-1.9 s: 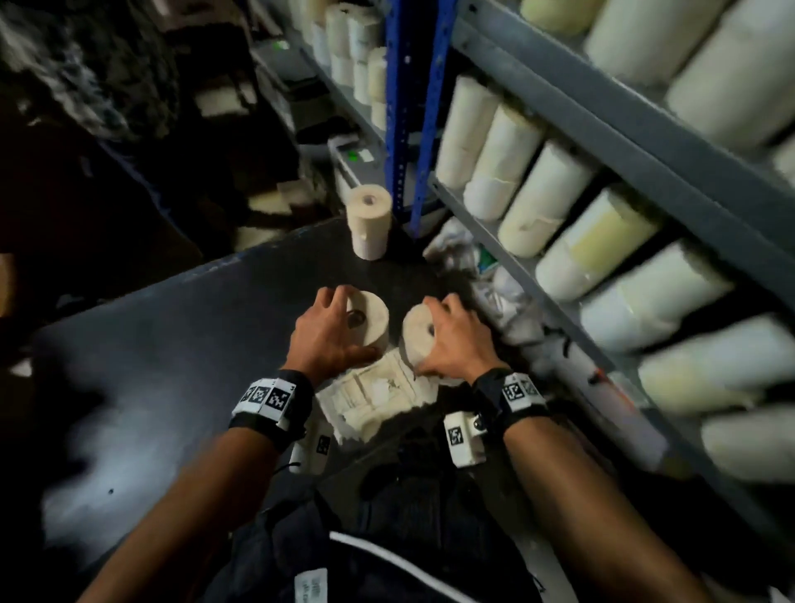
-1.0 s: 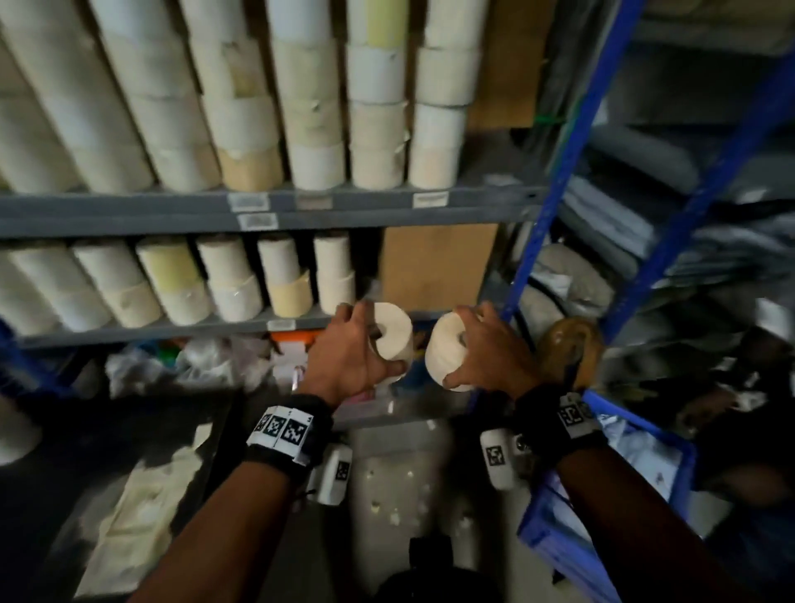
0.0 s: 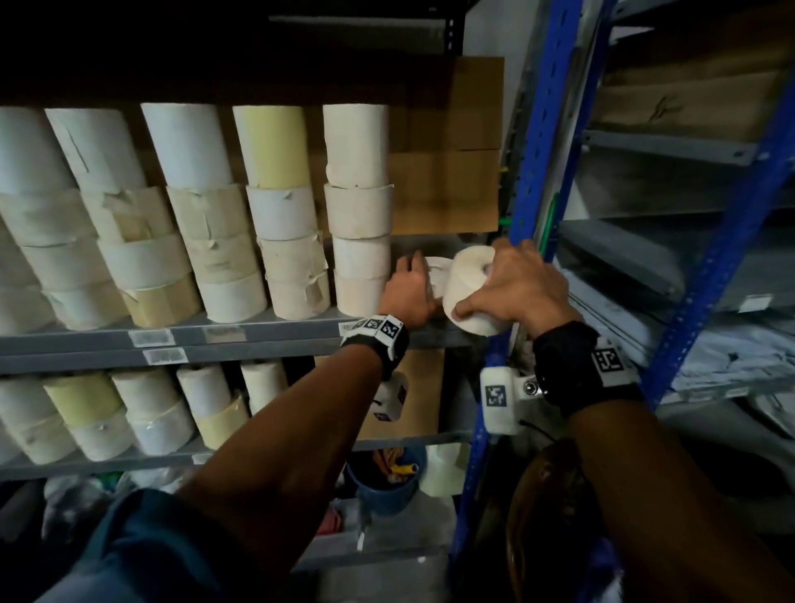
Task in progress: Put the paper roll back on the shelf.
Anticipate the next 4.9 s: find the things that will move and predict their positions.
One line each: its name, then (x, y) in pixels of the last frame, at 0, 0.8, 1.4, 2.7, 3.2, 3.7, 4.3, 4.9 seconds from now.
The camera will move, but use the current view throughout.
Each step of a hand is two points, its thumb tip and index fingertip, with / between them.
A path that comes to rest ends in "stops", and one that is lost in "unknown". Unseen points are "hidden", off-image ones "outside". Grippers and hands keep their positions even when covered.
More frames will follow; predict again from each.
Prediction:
off-white paper roll: (472, 290) (428, 246) (436, 245) stops
left hand: (450, 298)/(416, 252) (426, 309)/(403, 296) (438, 270)/(413, 261) (362, 483)/(349, 456) outside outside outside outside
right hand: (455, 313)/(495, 262) (401, 252)/(442, 217) (434, 251)/(440, 256) (404, 482)/(402, 451) outside outside outside outside

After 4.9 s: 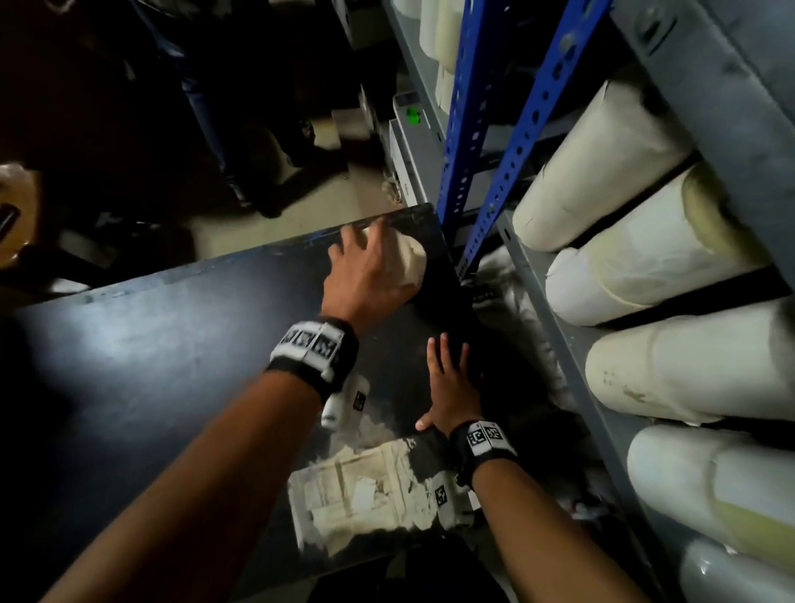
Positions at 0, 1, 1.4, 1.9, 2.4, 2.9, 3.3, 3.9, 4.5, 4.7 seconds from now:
beige paper roll: (400, 256) (315, 356) (316, 358) (317, 416) outside outside hidden hidden hidden hidden
white paper roll: hidden (389, 263) (395, 345) (390, 460) outside outside hidden hidden hidden hidden
left hand: (414, 292)/(386, 229) (338, 377)/(311, 333) (337, 386)/(313, 334) (326, 449)/(319, 385) outside outside unknown
right hand: (417, 428)/(434, 340) (368, 291)/(382, 238) (390, 374)/(390, 317) (375, 496)/(397, 439) outside outside unknown

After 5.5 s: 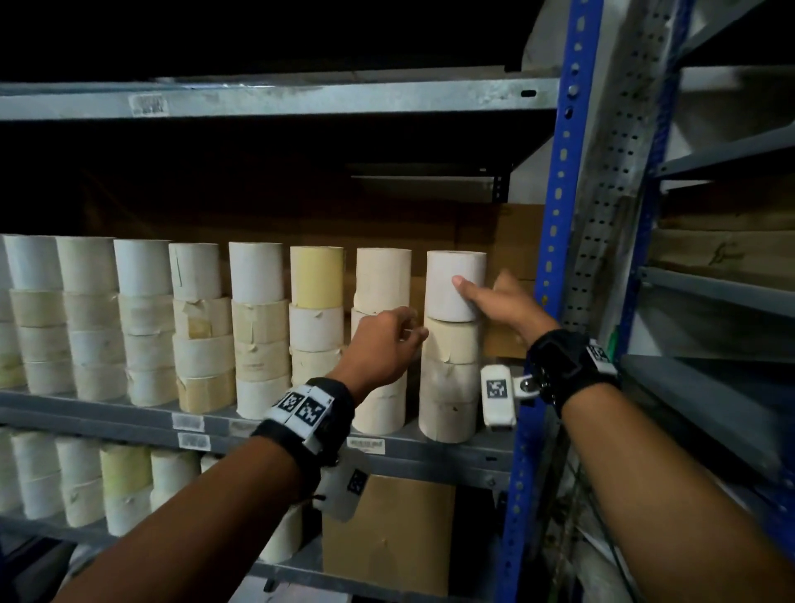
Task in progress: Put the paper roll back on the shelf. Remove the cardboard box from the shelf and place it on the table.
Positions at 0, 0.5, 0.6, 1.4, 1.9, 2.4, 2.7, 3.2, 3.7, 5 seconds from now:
brown cardboard box: (389, 535) (389, 535) (389, 535) (389, 535) (389, 535) (389, 535) (397, 522) (390, 530) (383, 562) (375, 592)
left hand: (424, 327)/(418, 319) (449, 308)/(437, 321) (449, 306)/(430, 312) (437, 360)/(424, 346) outside outside (329, 557)/(308, 508) (333, 549)/(314, 515) (301, 529)/(310, 525) (341, 547)/(342, 492)
right hand: (456, 279)/(497, 272) (461, 303)/(472, 316) (466, 303)/(471, 317) (465, 363)/(476, 345) outside outside (416, 557)/(459, 513) (427, 559)/(448, 524) (426, 526)/(457, 524) (390, 558)/(414, 502)

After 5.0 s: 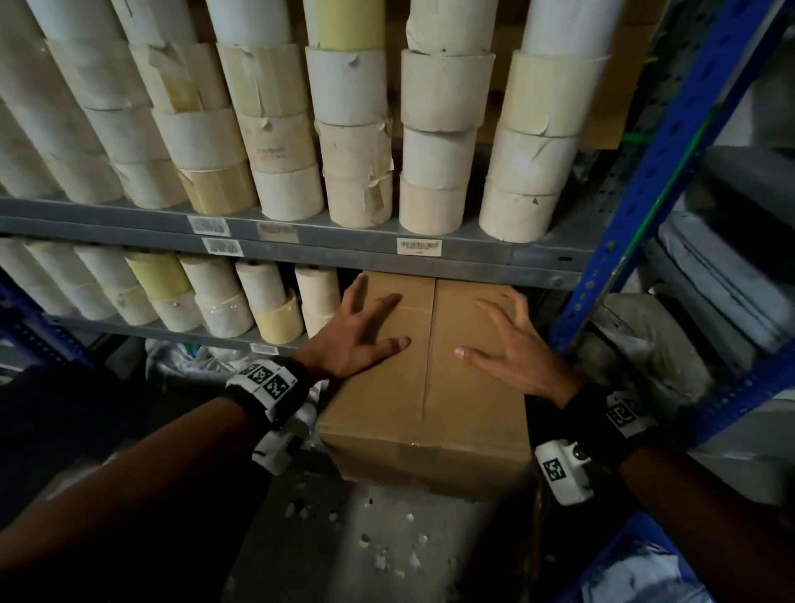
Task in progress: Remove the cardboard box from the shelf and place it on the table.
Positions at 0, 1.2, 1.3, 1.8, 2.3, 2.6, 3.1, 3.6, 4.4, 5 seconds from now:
brown cardboard box: (429, 373) (377, 536) (367, 560) outside outside outside outside outside (82, 452) (82, 452)
left hand: (405, 341)/(397, 293) (319, 589)/(315, 477) outside/(299, 504) outside outside outside outside outside outside outside
right hand: (457, 350)/(474, 301) (402, 597)/(447, 475) outside/(437, 495) outside outside/(29, 560) outside outside outside (52, 577)/(37, 562) outside

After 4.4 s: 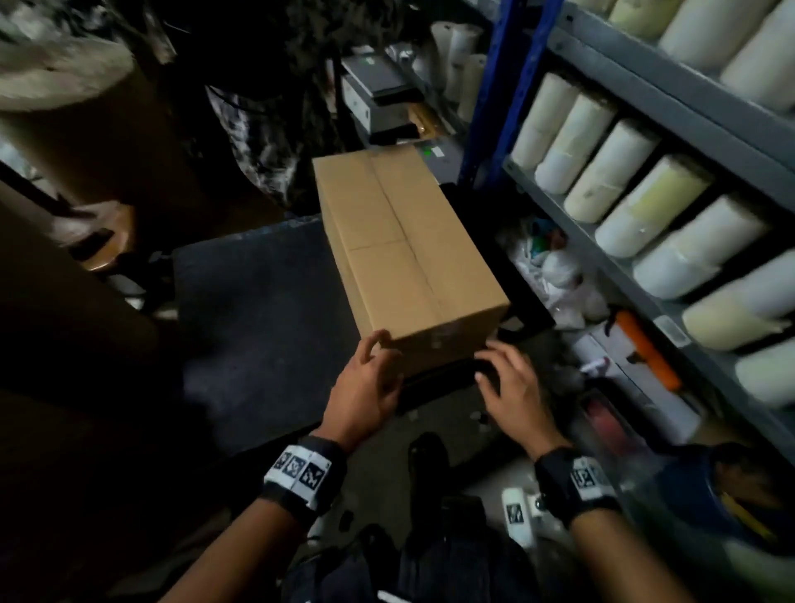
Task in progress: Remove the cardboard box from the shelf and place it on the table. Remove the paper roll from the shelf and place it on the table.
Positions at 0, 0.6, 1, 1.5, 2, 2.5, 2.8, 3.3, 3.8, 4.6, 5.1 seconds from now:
small cream paper roll: outside outside outside outside outside outside outside outside outside (505, 515) (327, 412)
small cream paper roll: (789, 369) (789, 369) (789, 369) (789, 369) (789, 369) (789, 369) (789, 369) outside (788, 447) (426, 499) (281, 435)
left hand: (400, 382)/(401, 358) (490, 539)/(484, 509) outside/(545, 576) (741, 462)/(730, 429) outside outside outside outside outside (447, 547)/(433, 483) (294, 458)/(283, 417)
right hand: (480, 376)/(478, 358) (547, 602)/(546, 580) outside (776, 516)/(790, 488) outside outside outside outside outside (502, 543)/(498, 489) (325, 435)/(322, 392)

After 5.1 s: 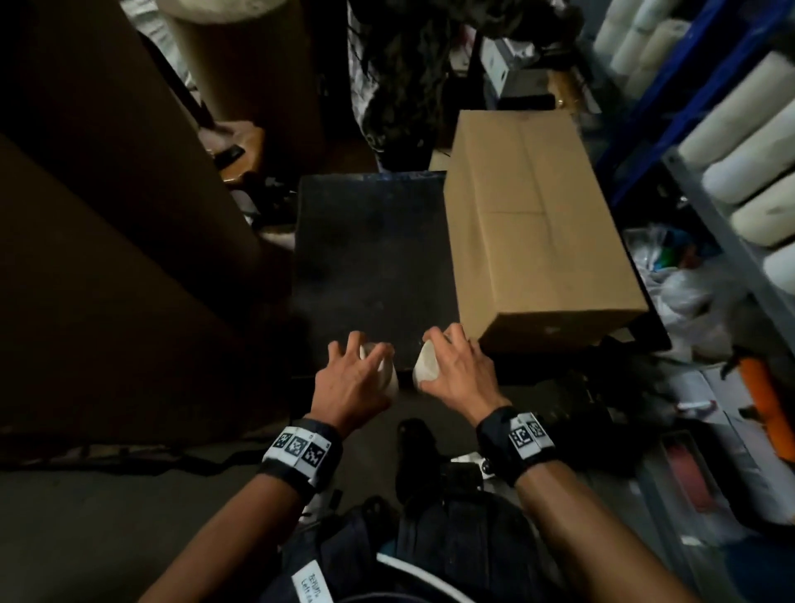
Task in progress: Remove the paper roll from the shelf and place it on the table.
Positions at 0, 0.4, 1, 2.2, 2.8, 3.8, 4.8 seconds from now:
small cream paper roll: (430, 364) (413, 247) (420, 236) (423, 191) stops
small cream paper roll: (380, 372) (378, 257) (415, 211) (420, 224) stops
left hand: (393, 396)/(390, 356) (390, 259)/(386, 239) (406, 227)/(404, 190) (383, 395)/(383, 379) (577, 491)/(577, 465) outside outside
right hand: (424, 385)/(429, 345) (407, 264)/(416, 231) (412, 249)/(422, 224) (421, 402)/(433, 381) (644, 532)/(668, 512) outside outside

